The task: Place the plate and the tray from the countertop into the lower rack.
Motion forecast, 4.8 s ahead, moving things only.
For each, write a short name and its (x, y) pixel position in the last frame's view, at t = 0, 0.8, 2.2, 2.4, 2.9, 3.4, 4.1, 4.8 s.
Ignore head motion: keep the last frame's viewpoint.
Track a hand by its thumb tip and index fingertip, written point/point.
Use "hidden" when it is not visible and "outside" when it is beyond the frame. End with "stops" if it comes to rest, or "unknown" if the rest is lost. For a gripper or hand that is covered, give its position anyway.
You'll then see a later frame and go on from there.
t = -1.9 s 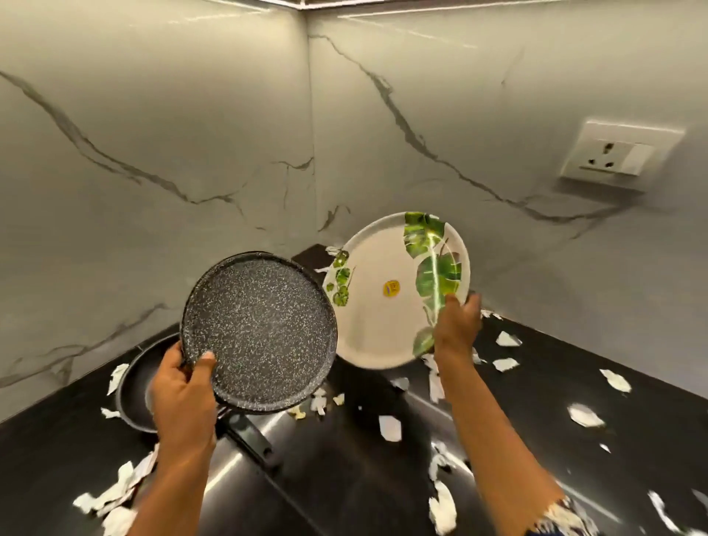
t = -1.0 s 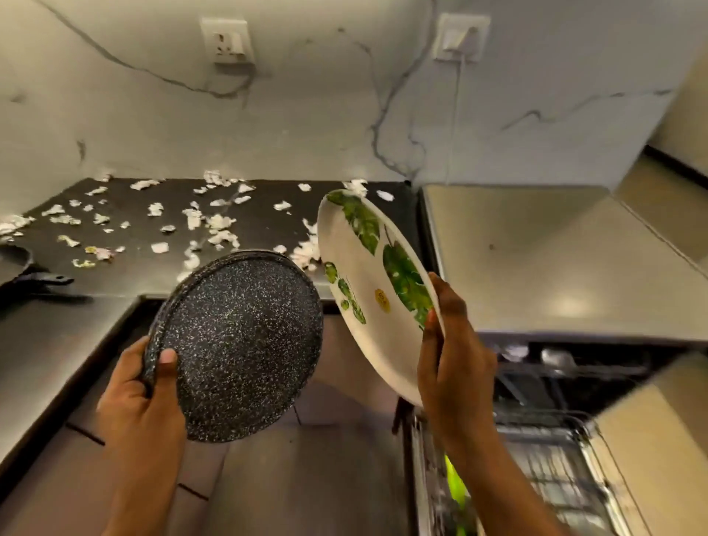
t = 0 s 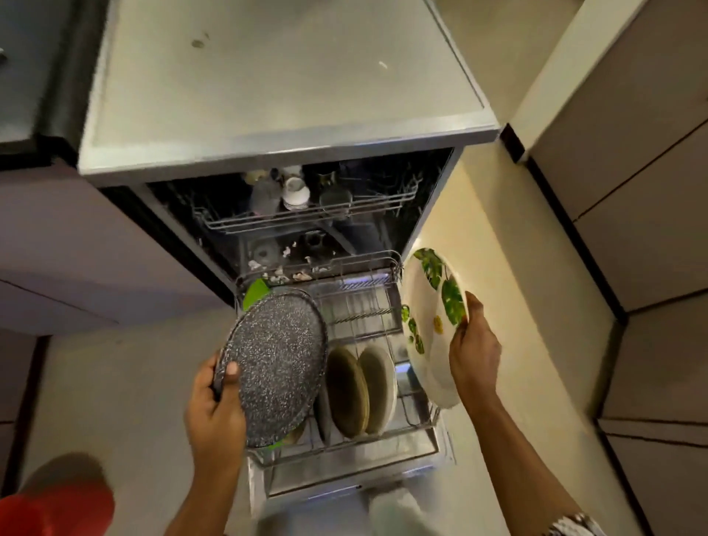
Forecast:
white plate with green leaf print: (434, 326) (399, 287) (384, 292) stops
dark speckled round tray: (273, 367) (312, 325) (312, 338) (315, 339) (323, 353) (372, 388) (446, 381) (426, 371)
left hand: (232, 365)/(235, 349) (282, 331)/(277, 325) (282, 348)/(280, 339) (286, 349)/(282, 340) (292, 361)/(286, 351) (328, 377)/(332, 368) (371, 431)/(357, 400) (372, 421)/(362, 390)
right hand: (460, 313)/(467, 290) (411, 271)/(419, 253) (384, 263)/(386, 256) (382, 261)/(387, 257) (391, 264)/(395, 268) (419, 378)/(420, 360) (464, 389)/(467, 382) (442, 371)/(442, 361)

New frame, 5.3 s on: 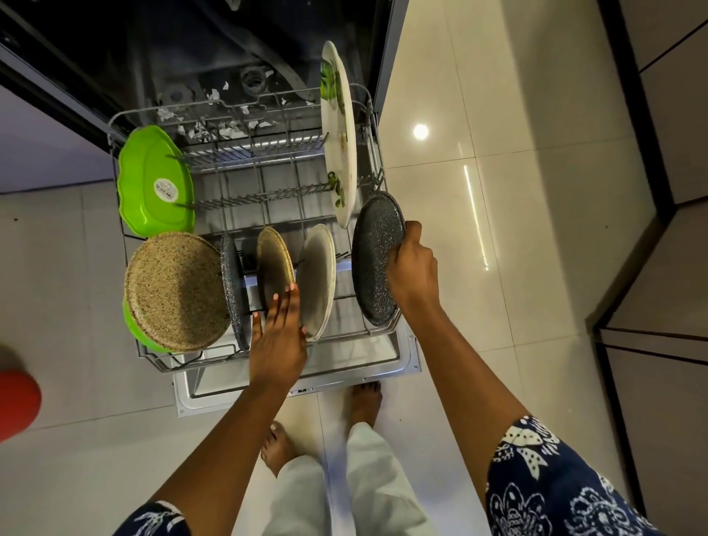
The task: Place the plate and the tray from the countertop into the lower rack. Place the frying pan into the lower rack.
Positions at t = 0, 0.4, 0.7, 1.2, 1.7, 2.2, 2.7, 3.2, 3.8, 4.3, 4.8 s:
dark speckled round tray: (378, 259) (371, 242) (368, 274) (370, 271) (354, 264) stops
left hand: (301, 323)/(284, 283) (304, 324)/(286, 283) (304, 325)/(286, 283) (305, 330)/(287, 286) (213, 305)/(220, 275) unknown
right hand: (401, 247)/(405, 228) (396, 240)/(401, 226) (385, 293)/(390, 281) (389, 305)/(400, 292) (316, 286)/(322, 261) unknown

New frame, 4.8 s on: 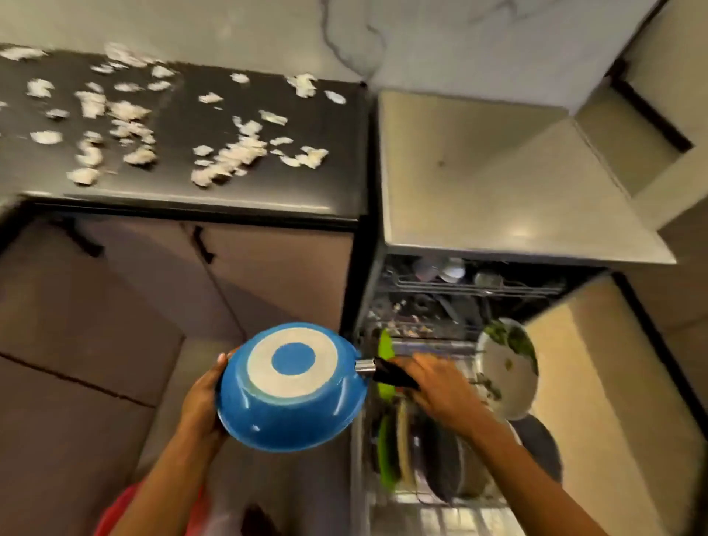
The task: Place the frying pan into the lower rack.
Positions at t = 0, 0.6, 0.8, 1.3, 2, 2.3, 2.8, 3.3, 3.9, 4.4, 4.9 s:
blue frying pan with black handle: (292, 385) (450, 364) (438, 360) (431, 363) (431, 365) (434, 369) (434, 370) (438, 382) (450, 397) (432, 381) (432, 372)
left hand: (229, 357)/(256, 358) (432, 361)/(416, 357) (435, 363)/(401, 362) (431, 374)/(392, 359) (435, 378)/(407, 344) (438, 385)/(412, 346) (435, 386)/(411, 348) (431, 385)/(418, 361) (434, 456)/(425, 434) (427, 381)/(403, 361) (428, 357)/(410, 342)
right hand: (400, 392)/(388, 363) (489, 356)/(478, 343) (468, 346)/(460, 334) (450, 345)/(453, 343) (454, 362)/(444, 340) (452, 381)/(442, 341) (445, 381)/(441, 342) (450, 382)/(451, 354) (471, 455)/(469, 437) (444, 362)/(456, 362) (451, 356)/(460, 364)

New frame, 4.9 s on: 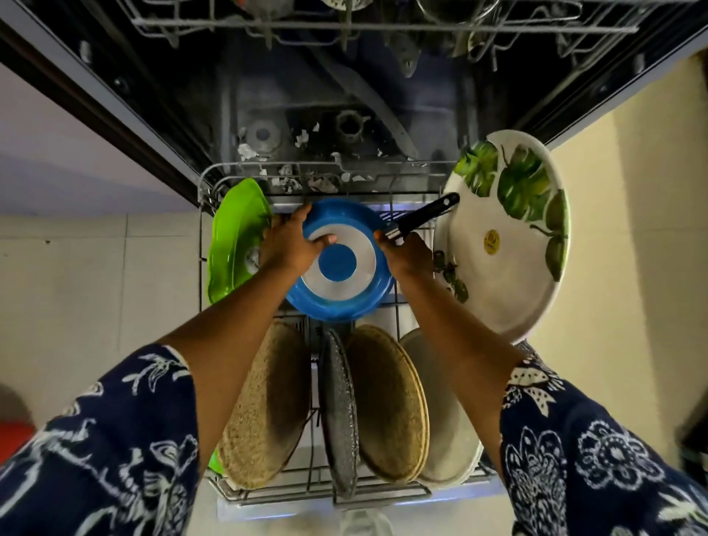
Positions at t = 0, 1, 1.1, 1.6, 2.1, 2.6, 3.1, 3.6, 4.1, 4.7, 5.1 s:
blue frying pan with black handle: (337, 261) (339, 256) (340, 256) (338, 267) (350, 327) (350, 327) (350, 327) (350, 327) (350, 327) hidden hidden
lower wire dishwasher rack: (348, 320) (348, 320) (348, 320) (348, 320) (348, 320) (358, 303) (355, 255) (349, 165) (348, 121) (347, 88) (347, 83)
left hand: (335, 233)/(305, 202) (343, 250)/(307, 204) (343, 252)/(307, 205) (334, 268)/(309, 225) outside (275, 483)/(310, 467) (269, 436)/(309, 422) (264, 323)/(308, 300) (260, 229)/(299, 237) (257, 150)/(292, 172) (253, 124)/(290, 143)
right hand: (379, 228)/(402, 240) (378, 219)/(392, 239) (376, 219)/(390, 240) (373, 256)/(394, 250) outside (471, 475)/(449, 460) (458, 424)/(440, 414) (461, 318)/(439, 319) (451, 236)/(437, 239) (455, 167)/(436, 181) (459, 145)/(435, 161)

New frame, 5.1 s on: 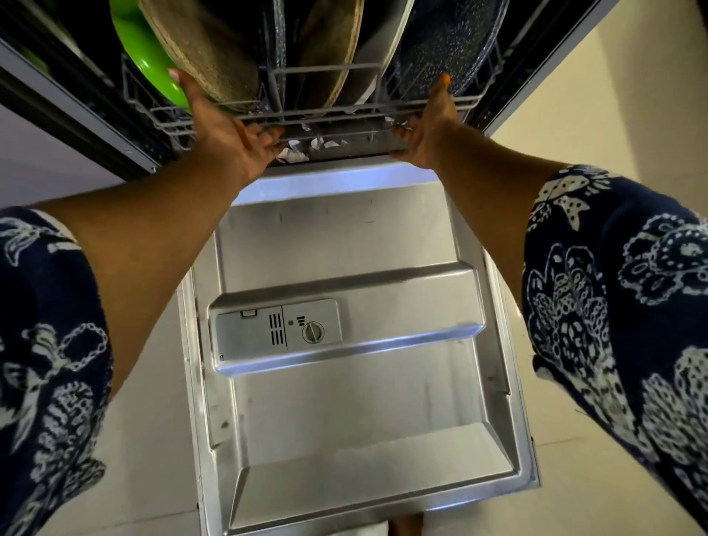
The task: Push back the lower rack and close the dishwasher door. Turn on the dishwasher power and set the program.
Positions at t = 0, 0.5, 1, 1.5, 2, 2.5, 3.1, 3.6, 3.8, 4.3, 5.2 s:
lower wire dishwasher rack: (312, 50) (313, 70) (313, 70) (313, 70) (313, 70) hidden hidden hidden hidden hidden hidden
steel dishwasher door: (354, 332) (354, 332) (354, 332) (357, 367) (409, 156) outside outside outside outside stops
left hand: (181, 63)/(241, 99) (279, 375)/(301, 373) outside outside unknown
right hand: (441, 73)/(415, 104) (423, 343)/(403, 351) (454, 517)/(418, 514) outside unknown

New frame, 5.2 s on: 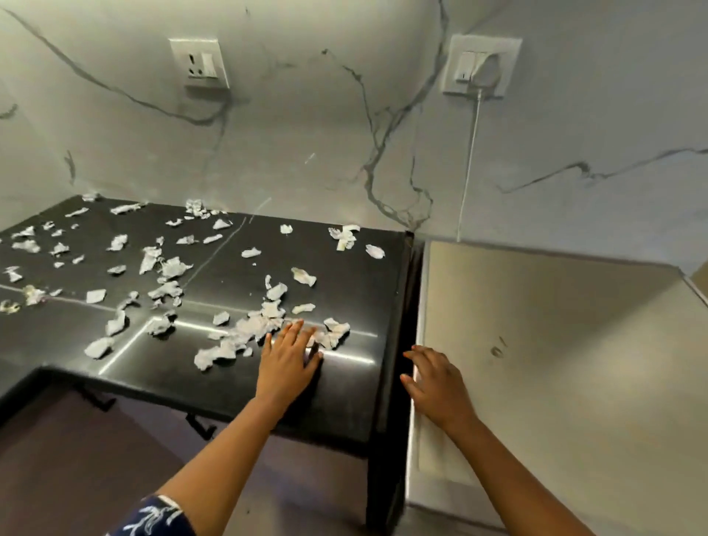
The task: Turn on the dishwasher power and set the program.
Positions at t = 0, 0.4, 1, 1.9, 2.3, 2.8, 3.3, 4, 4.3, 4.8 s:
left hand: (320, 354)/(311, 337) (332, 340)/(327, 319) (387, 130)/(382, 97) (388, 345)/(389, 323) (364, 463)/(355, 425) (363, 462)/(352, 423) (363, 445)/(346, 422) (369, 453)/(346, 429) (366, 455)/(345, 430) (404, 516)/(404, 474)
right hand: (403, 378)/(405, 365) (361, 350)/(371, 334) (429, 141)/(445, 104) (442, 354)/(447, 341) (466, 507)/(463, 486) (467, 511)/(465, 478) (454, 528)/(469, 501) outside/(440, 522) (397, 520)/(425, 510) (430, 529)/(428, 496)

